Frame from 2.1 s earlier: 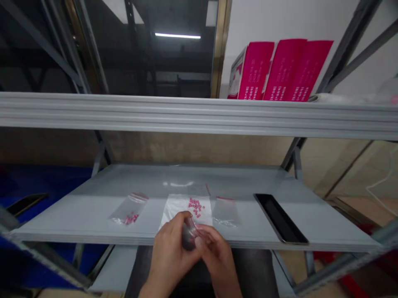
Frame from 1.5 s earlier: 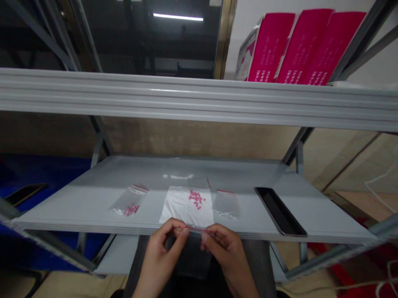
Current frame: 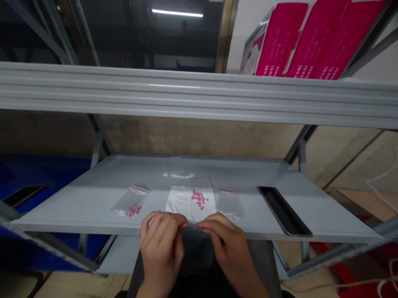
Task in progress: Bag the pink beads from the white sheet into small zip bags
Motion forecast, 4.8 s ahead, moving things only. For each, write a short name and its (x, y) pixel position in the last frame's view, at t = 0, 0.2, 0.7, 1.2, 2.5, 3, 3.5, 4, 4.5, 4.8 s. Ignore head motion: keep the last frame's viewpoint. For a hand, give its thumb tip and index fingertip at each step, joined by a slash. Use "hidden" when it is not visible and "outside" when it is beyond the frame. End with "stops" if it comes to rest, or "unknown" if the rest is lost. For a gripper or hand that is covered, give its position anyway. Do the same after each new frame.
small clear zip bag with red seal: (195, 245) (193, 215) (205, 178) (201, 182) stops
small clear zip bag with red seal: (131, 201) (131, 201) (131, 201) (132, 201) (195, 247) (198, 254) (201, 256) (190, 256) (189, 257) (187, 248)
left hand: (179, 225)/(188, 229) (175, 209)/(186, 204) (124, 207)/(126, 200) (130, 211)/(134, 209) (200, 249)/(195, 270) (190, 259)/(187, 277) (210, 274)/(207, 237) (195, 268)/(204, 243) (194, 267)/(206, 253) (198, 265)/(201, 242)
right hand: (207, 228)/(194, 232) (205, 197)/(196, 200) (204, 175)/(203, 174) (142, 218)/(131, 214) (191, 266)/(199, 270) (205, 254)/(204, 260) (211, 252)/(209, 258) (213, 261)/(198, 263) (203, 268)/(191, 260) (200, 255)/(191, 264)

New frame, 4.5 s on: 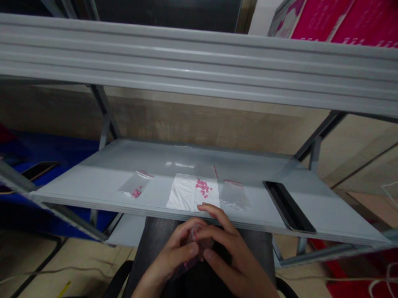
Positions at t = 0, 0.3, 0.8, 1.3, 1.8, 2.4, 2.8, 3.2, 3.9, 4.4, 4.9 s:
small clear zip bag with red seal: (193, 240) (191, 231) (182, 187) (188, 180) (188, 181) (187, 182) (187, 182) (187, 183) (184, 178) (198, 207) (203, 241)
left hand: (198, 249)/(208, 237) (201, 248)/(204, 227) (189, 190)/(188, 180) (189, 188)/(194, 176) (188, 187)/(193, 176) (189, 188)/(193, 176) (188, 188)/(193, 176) (189, 187)/(193, 176) (186, 184)/(187, 171) (202, 217)/(193, 198) (195, 214)/(192, 221)
right hand: (205, 250)/(194, 243) (203, 239)/(194, 246) (204, 218)/(197, 211) (200, 220)/(191, 211) (200, 219)/(192, 209) (191, 201)/(191, 180) (189, 200)/(191, 180) (188, 199)/(191, 180) (200, 193)/(201, 179) (206, 204)/(205, 211) (211, 216)/(209, 227)

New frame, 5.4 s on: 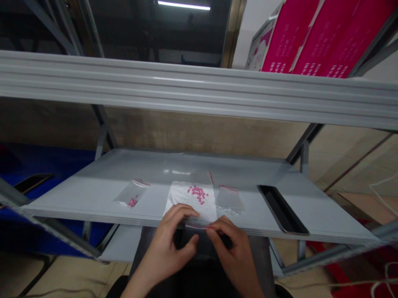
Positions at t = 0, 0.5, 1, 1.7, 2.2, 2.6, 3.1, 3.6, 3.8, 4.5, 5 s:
small clear zip bag with red seal: (198, 236) (202, 241) (200, 245) (195, 229) (204, 176) stops
small clear zip bag with red seal: (132, 194) (132, 194) (132, 194) (132, 194) (132, 194) (131, 194) (163, 199) (185, 226) (188, 243) (192, 251) (195, 251)
left hand: (190, 234)/(198, 219) (195, 226)/(197, 234) (195, 231)/(202, 235) (184, 223)/(187, 216) (127, 199)/(129, 193) (133, 203)/(135, 197) (153, 209)/(160, 206) (171, 225)/(176, 216) (178, 233)/(175, 244) (194, 247)/(191, 268) (185, 250)/(180, 269)
right hand: (207, 228)/(205, 238) (209, 230)/(206, 244) (211, 229)/(206, 240) (206, 213)/(200, 222) (208, 164)/(211, 163) (149, 204)/(136, 197) (174, 197)/(175, 198) (200, 228)/(200, 240) (186, 247)/(194, 257) (192, 252)/(199, 267) (207, 249)/(211, 266)

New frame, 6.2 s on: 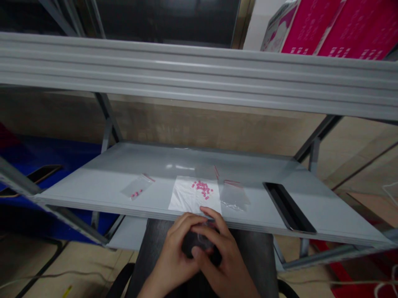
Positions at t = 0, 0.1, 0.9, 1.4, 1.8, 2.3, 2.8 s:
small clear zip bag with red seal: (198, 242) (199, 237) (180, 191) (185, 188) (185, 188) (184, 186) (199, 203)
left hand: (207, 247)/(209, 225) (204, 247)/(207, 224) (184, 192)/(186, 179) (186, 193)/(189, 179) (185, 193)/(188, 180) (184, 192)/(187, 179) (200, 207)/(198, 189)
right hand: (199, 248)/(191, 231) (203, 247)/(195, 236) (203, 221)/(196, 211) (199, 219)/(193, 210) (199, 215)/(193, 207) (204, 214)/(197, 208) (203, 208)/(202, 206)

